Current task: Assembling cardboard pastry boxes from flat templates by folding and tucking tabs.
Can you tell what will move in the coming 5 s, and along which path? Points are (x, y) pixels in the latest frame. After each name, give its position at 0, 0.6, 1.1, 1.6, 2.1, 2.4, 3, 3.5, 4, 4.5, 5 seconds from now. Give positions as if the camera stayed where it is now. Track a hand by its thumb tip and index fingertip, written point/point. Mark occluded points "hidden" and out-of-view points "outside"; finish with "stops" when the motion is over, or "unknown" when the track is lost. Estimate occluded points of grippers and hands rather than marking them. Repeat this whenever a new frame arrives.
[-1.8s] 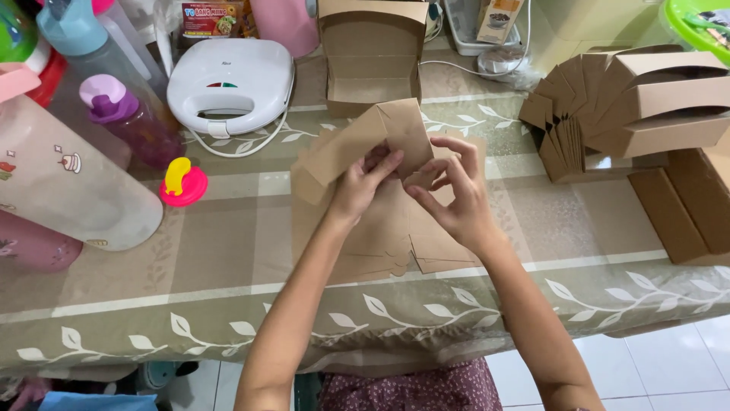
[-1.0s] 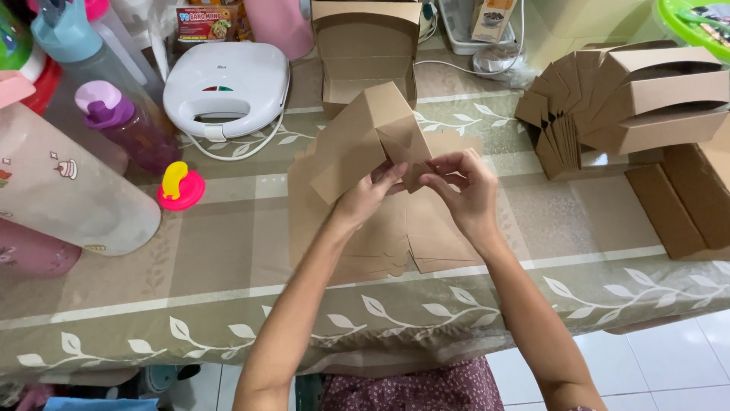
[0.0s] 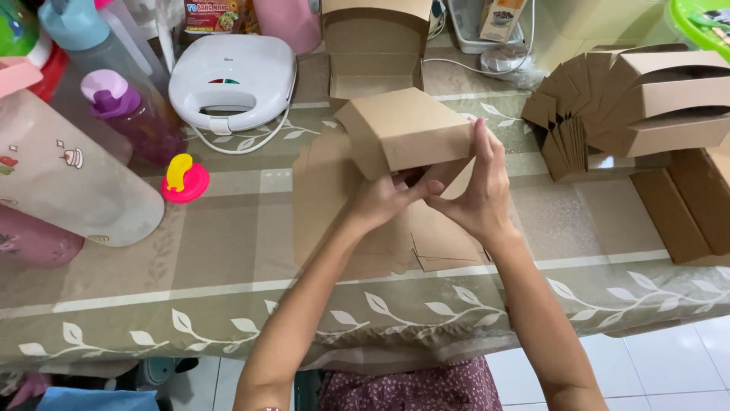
brown cardboard pastry box: (405, 135) (333, 116) (394, 133) (397, 138) (398, 140) (396, 140) (396, 140) (392, 143) (391, 140) (392, 159) (359, 168)
left hand: (455, 183)/(427, 161) (397, 154)/(415, 145) (417, 176)/(413, 171) (420, 183)/(413, 190) (427, 187)/(420, 197) (426, 186)/(418, 196) (418, 192)/(413, 200) (417, 226)/(418, 201) (421, 222)/(415, 206) (397, 231)/(379, 221) (394, 265)/(392, 229)
right hand: (427, 186)/(483, 120) (429, 192)/(456, 154) (448, 160)/(451, 159) (442, 175)/(437, 168) (435, 186)/(431, 180) (433, 184)/(430, 179) (427, 192)/(424, 192) (424, 200)/(418, 201) (429, 199)/(423, 199) (460, 155)/(439, 159) (407, 208)/(415, 192)

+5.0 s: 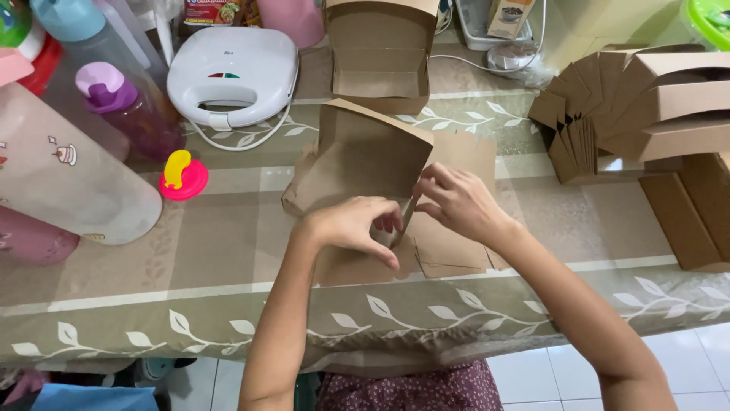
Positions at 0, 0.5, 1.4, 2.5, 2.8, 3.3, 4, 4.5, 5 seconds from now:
brown cardboard pastry box: (363, 169) (396, 147) (393, 143) (388, 144) (388, 144) (390, 146) (392, 147) (392, 146) (385, 157)
left hand: (399, 271)/(396, 233) (398, 190)/(393, 182) (410, 187)/(410, 184) (412, 189)/(418, 185) (413, 192)/(419, 189) (409, 195)/(416, 190) (415, 198)/(420, 193) (415, 199)/(421, 195) (412, 246)/(389, 219)
right hand: (411, 210)/(420, 194) (428, 190)/(432, 188) (429, 190)/(426, 192) (434, 188)/(421, 189) (432, 191)/(423, 194) (430, 192)/(420, 195) (432, 195)/(422, 197) (428, 197)/(417, 197) (399, 196)/(393, 198)

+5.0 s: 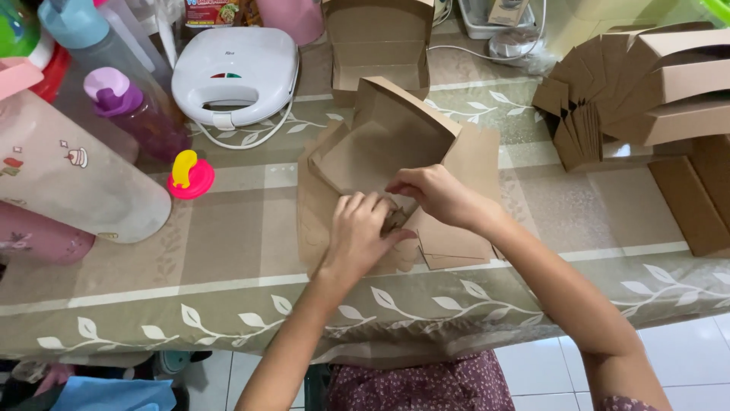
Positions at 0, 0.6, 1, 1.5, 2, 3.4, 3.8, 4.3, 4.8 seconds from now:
brown cardboard pastry box: (386, 151) (402, 162) (403, 160) (428, 189) (433, 167) (465, 170) (443, 143) (402, 153) (343, 175)
left hand: (415, 238)/(391, 213) (389, 242)/(375, 226) (388, 235)/(377, 225) (381, 241)/(384, 241) (368, 204)/(337, 152) (382, 161)/(396, 181) (386, 153)/(362, 126) (346, 126)/(342, 128) (287, 155)/(287, 162)
right hand: (400, 189)/(394, 191) (388, 228)/(385, 228) (396, 215)/(384, 222) (382, 179)/(375, 167) (438, 98)/(448, 101) (495, 161)/(501, 171) (487, 146)/(498, 123) (487, 30)/(466, 51) (390, 100)/(386, 96)

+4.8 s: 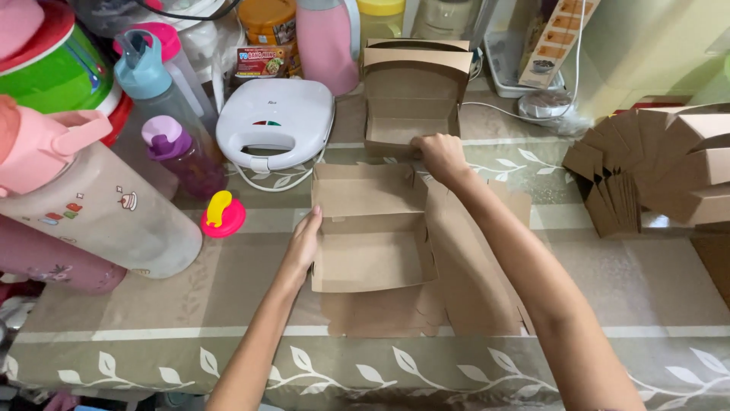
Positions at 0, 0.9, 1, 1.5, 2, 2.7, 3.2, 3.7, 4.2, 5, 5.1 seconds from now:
brown cardboard pastry box: (371, 226) (403, 245) (401, 247) hidden hidden hidden hidden hidden hidden hidden hidden
stack of nested brown cardboard boxes: (414, 97) (417, 154) (418, 162) (422, 179) (427, 187) (436, 178) (411, 179) (425, 185) (448, 184) (455, 187) (457, 187)
left hand: (319, 205)/(318, 208) (360, 191)/(360, 190) (356, 190)/(356, 194) (357, 181)/(363, 185) (354, 179)/(358, 180) (358, 186)/(361, 180) (385, 222)/(358, 207) (352, 221)/(358, 205) (380, 230)/(385, 217) (390, 235)/(386, 217) (400, 236)/(389, 220)
right hand: (420, 153)/(416, 148) (433, 228)/(430, 233) (436, 233)/(435, 236) (446, 242)/(452, 249) (430, 262)/(438, 253) (489, 202)/(487, 194) (475, 200)/(476, 200) (481, 212)/(484, 206) (387, 247)/(408, 219) (415, 251)/(408, 239) (415, 251)/(418, 237)

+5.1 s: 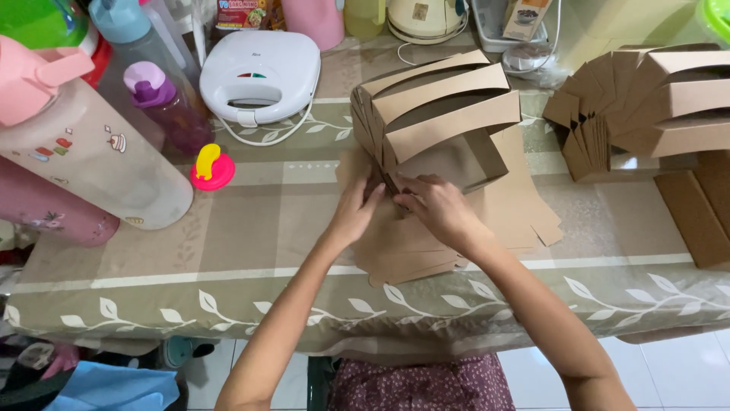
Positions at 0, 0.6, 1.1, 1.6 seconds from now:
stack of nested brown cardboard boxes: (436, 128) (433, 128) (382, 104) (392, 86)
left hand: (383, 181)/(373, 170) (395, 168)/(368, 164) (346, 175)/(352, 156) (347, 140)/(352, 130)
right hand: (398, 193)/(400, 183) (495, 155)/(481, 165) (450, 165)/(476, 120) (468, 122)/(479, 90)

